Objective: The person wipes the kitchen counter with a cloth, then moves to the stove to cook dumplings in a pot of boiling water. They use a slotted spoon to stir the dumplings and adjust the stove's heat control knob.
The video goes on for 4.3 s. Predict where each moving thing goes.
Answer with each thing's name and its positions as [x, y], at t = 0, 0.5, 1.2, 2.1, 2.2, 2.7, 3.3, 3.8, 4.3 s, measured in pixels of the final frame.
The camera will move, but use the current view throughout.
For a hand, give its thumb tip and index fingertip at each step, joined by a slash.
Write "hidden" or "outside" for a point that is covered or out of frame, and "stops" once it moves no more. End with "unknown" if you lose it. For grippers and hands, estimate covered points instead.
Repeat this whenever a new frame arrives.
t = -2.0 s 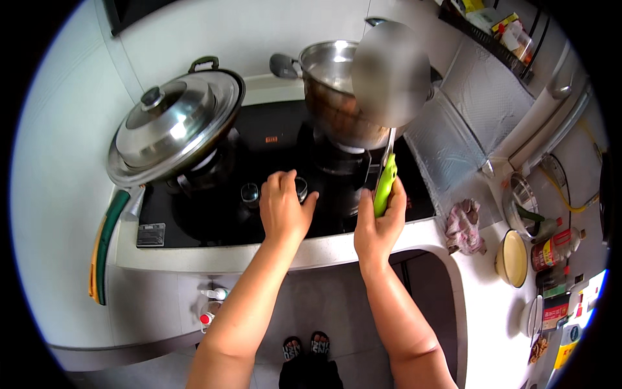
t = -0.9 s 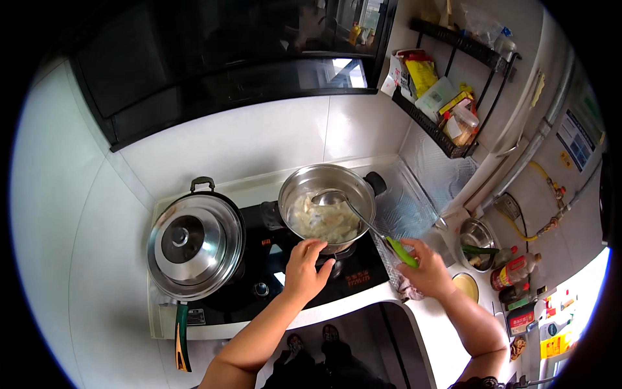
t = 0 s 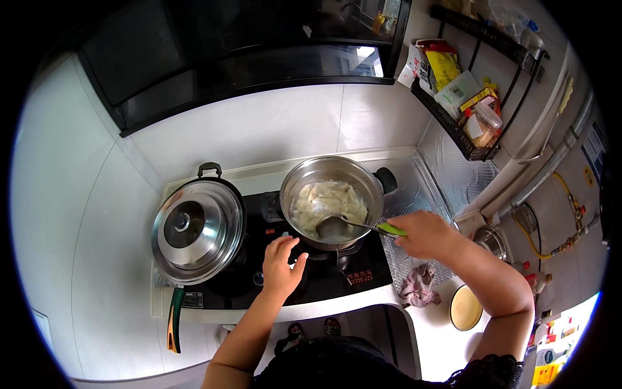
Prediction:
metal ladle with green handle: [363, 226] [357, 212] [370, 232] [356, 214] [356, 212] [371, 215] [358, 237] [365, 210] [372, 231]
right hand: [397, 241]/[394, 228] [384, 238]/[385, 220] [410, 246]/[404, 229] [386, 234]/[381, 216] [385, 233]/[381, 215] [407, 250]/[407, 227] [390, 256]/[388, 237] [393, 246]/[395, 225] [398, 277]/[404, 255]

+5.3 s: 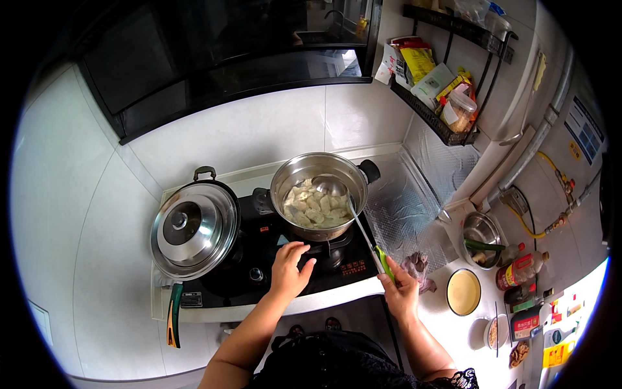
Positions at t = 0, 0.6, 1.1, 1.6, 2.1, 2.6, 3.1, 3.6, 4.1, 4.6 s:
metal ladle with green handle: [361, 227] [355, 228] [355, 228] [354, 228] [358, 226] [357, 216] [336, 213] [337, 193] [358, 210] [356, 215]
left hand: [312, 260]/[307, 247] [316, 264]/[312, 252] [278, 231]/[272, 217] [267, 228]/[260, 211] stops
right hand: [380, 276]/[388, 260] [375, 278]/[382, 263] [375, 277]/[381, 263] [374, 278]/[379, 264] [398, 262]/[397, 245] [391, 221]/[382, 210] [367, 228]/[363, 214] [369, 223]/[365, 206] [400, 216]/[395, 204] [387, 216]/[383, 207]

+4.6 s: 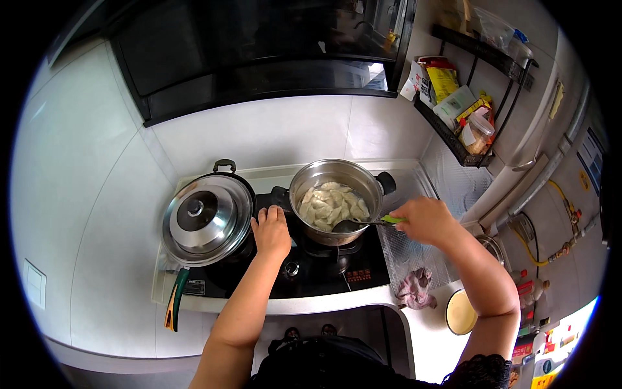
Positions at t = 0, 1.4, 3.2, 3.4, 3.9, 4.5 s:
metal ladle with green handle: [369, 223] [376, 218] [376, 216] [372, 216] [356, 207] [369, 195]
right hand: [399, 227]/[395, 218] [410, 220]/[405, 210] [406, 219]/[407, 212] [399, 224]/[403, 218] [382, 225]/[379, 214] [409, 209]/[406, 197]

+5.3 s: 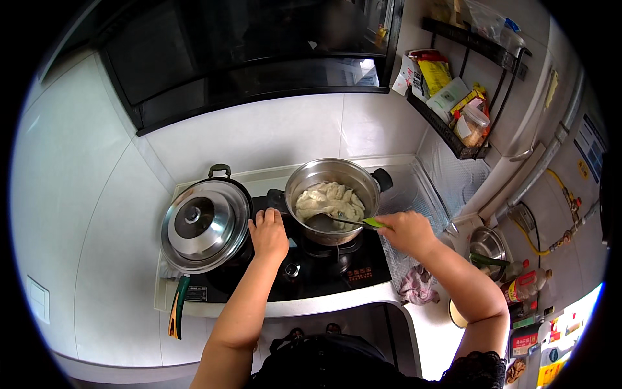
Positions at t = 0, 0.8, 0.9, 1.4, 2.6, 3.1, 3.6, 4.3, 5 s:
metal ladle with green handle: [349, 222] [368, 197] [370, 204] [367, 218] [358, 192] [370, 220] [358, 221] [355, 191] [371, 217]
right hand: [380, 230]/[378, 221] [403, 213]/[402, 203] [407, 216]/[407, 208] [395, 223]/[399, 219] [397, 221]/[390, 202] [411, 225]/[403, 212] [394, 232]/[389, 221] [396, 217]/[386, 200] [410, 219]/[406, 219]

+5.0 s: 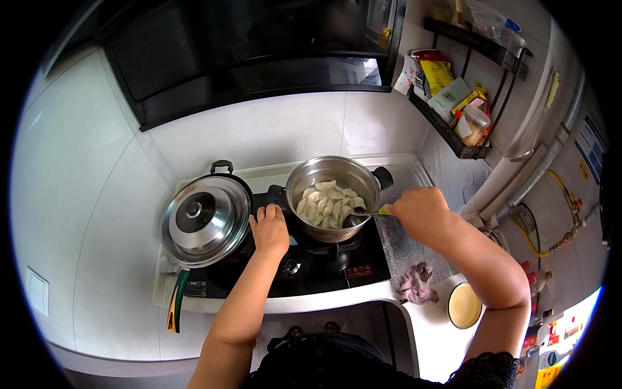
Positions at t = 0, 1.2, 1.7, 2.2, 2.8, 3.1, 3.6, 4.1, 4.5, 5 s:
metal ladle with green handle: [370, 214] [363, 187] [367, 218] [351, 217] [358, 186] [373, 203] [368, 205] [353, 199] [343, 207] [355, 218]
right hand: [409, 216]/[406, 216] [408, 209]/[397, 191] [405, 218]/[399, 206] [385, 230]/[380, 218] [396, 213]/[390, 199] [416, 214]/[406, 205] [402, 212]/[398, 210] [388, 218]/[377, 208] [378, 229]/[367, 215] [392, 233]/[382, 221]

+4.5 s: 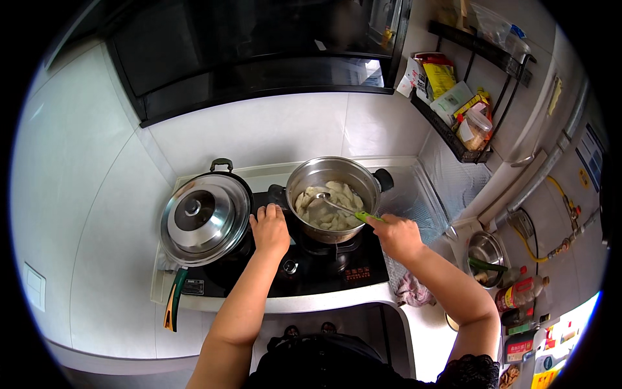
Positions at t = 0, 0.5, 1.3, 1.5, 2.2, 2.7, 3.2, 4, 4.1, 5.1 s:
metal ladle with green handle: [344, 208] [356, 220] [363, 222] [360, 224] [351, 200] [370, 209] [368, 218] [351, 199] [353, 192] [370, 216]
right hand: [378, 231]/[367, 217] [393, 236]/[383, 223] [404, 223]/[400, 213] [393, 229]/[390, 219] [379, 226]/[379, 213] [409, 219]/[405, 207] [402, 221]/[400, 214] [380, 227]/[380, 214] [383, 224]/[383, 210] [403, 224]/[399, 217]

